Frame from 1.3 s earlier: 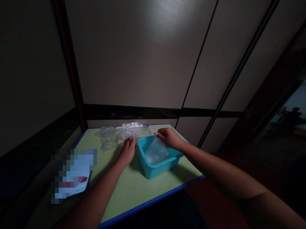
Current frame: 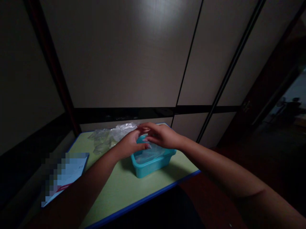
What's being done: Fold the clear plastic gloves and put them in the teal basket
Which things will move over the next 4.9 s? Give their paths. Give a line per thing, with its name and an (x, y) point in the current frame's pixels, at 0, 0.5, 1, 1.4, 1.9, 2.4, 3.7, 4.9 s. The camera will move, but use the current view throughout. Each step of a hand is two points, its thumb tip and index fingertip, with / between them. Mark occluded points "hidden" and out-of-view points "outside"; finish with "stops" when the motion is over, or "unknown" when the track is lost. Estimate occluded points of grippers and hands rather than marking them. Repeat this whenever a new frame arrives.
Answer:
clear plastic glove: (149, 152) (151, 147) (156, 146) (156, 145) (154, 147) (148, 154) (140, 159) (145, 158)
left hand: (151, 146)/(152, 129) (158, 138)/(157, 141) (159, 139)/(157, 143) (160, 142)/(160, 147) (153, 151)/(149, 153) (145, 161)/(143, 156) (141, 156)/(143, 151) unknown
right hand: (146, 140)/(139, 128) (153, 126)/(151, 118) (159, 124)/(156, 118) (162, 123)/(160, 120) (160, 134)/(157, 129) (158, 147)/(155, 150) unknown

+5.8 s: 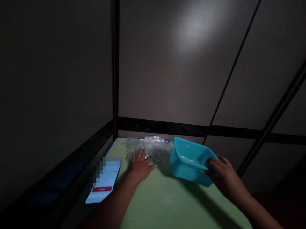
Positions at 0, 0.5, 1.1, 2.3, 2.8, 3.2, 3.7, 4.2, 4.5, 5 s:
teal plastic basket: (192, 163) (194, 149) (192, 145) stops
clear plastic glove: hidden hidden (164, 150) (165, 157) (166, 158) (160, 169) (171, 176) (172, 176) (172, 180) (171, 174)
left hand: (155, 166)/(152, 156) (152, 161)/(146, 151) (159, 157)/(158, 145) (161, 160)/(156, 165) (161, 158)/(157, 164) (163, 159)/(160, 166) (170, 168)/(162, 166) (162, 158)/(158, 162) (169, 167)/(164, 169) (162, 159)/(158, 161)
right hand: (204, 169)/(206, 171) (200, 147)/(202, 149) (177, 151)/(178, 142) (175, 151)/(173, 163) (179, 151)/(178, 149) (162, 174)/(160, 158) (164, 168)/(166, 173) (164, 166)/(169, 171) (163, 171)/(168, 174) (168, 159)/(171, 165)

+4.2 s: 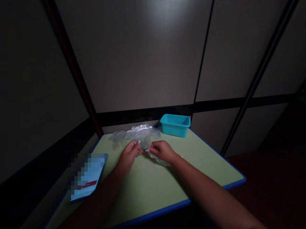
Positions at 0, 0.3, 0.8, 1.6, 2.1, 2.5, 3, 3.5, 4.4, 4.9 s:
clear plastic glove: (156, 157) (156, 160) (155, 156) (154, 165) (152, 162) (156, 169) (156, 170) (158, 169) (156, 159) (157, 164)
left hand: (143, 144)/(141, 148) (151, 150)/(148, 153) (143, 144)/(141, 147) (148, 148)/(148, 148) (138, 148)/(136, 141) (149, 158)/(153, 152) (151, 160)/(151, 156) (152, 160)/(152, 158) (133, 155)/(137, 150) (155, 166)/(154, 151)
right hand: (148, 151)/(154, 153) (147, 155)/(153, 156) (150, 143)/(155, 148) (152, 140)/(155, 145) (153, 138)/(156, 143) (153, 138)/(156, 144) (152, 140)/(155, 146) (154, 137)/(155, 142) (162, 138)/(163, 142) (159, 139)/(158, 144)

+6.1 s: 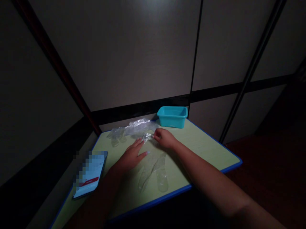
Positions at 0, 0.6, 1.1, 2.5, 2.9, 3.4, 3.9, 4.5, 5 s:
left hand: (147, 153)/(144, 142) (153, 175)/(152, 150) (151, 163)/(147, 147) (146, 157)/(145, 144) (145, 156)/(145, 144) (146, 159)/(144, 153) (145, 155)/(144, 155) (145, 158)/(144, 152) (141, 153)/(138, 153)
right hand: (153, 137)/(155, 136) (150, 149)/(146, 146) (154, 155)/(148, 142) (153, 161)/(147, 142) (152, 160)/(147, 143) (151, 154)/(151, 139) (153, 147)/(152, 138) unknown

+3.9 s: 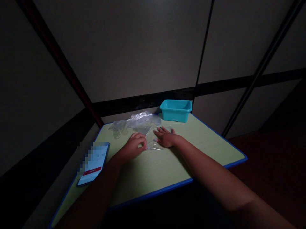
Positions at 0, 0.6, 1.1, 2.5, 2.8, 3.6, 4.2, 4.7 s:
clear plastic glove: (151, 148) (150, 148) (150, 149) (151, 154) (149, 153) (150, 157) stops
left hand: (146, 147)/(145, 148) (147, 150)/(145, 144) (143, 146)/(140, 145) (149, 145)/(149, 148) (150, 146)/(148, 134) (156, 161)/(153, 139) (156, 163)/(156, 141) (150, 150)/(145, 137)

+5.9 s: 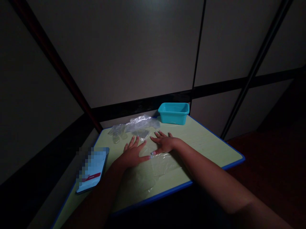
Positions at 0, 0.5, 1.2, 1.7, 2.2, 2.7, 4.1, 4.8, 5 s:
clear plastic glove: (149, 164) (148, 163) (149, 160) (150, 158) (148, 159) (150, 158) (152, 159) (152, 157) (154, 157)
left hand: (150, 157)/(146, 141) (145, 148)/(142, 138) (139, 137)/(136, 141) (127, 130)/(122, 141) (125, 130)/(125, 140) (127, 130)/(128, 142) (151, 162)/(147, 140) (150, 183)/(153, 148) (153, 179)/(154, 146)
right hand: (153, 156)/(151, 137) (153, 144)/(154, 133) (159, 124)/(157, 127) (161, 120)/(160, 124) (154, 134)/(158, 138) (158, 130)/(163, 134) (157, 133)/(161, 130) stops

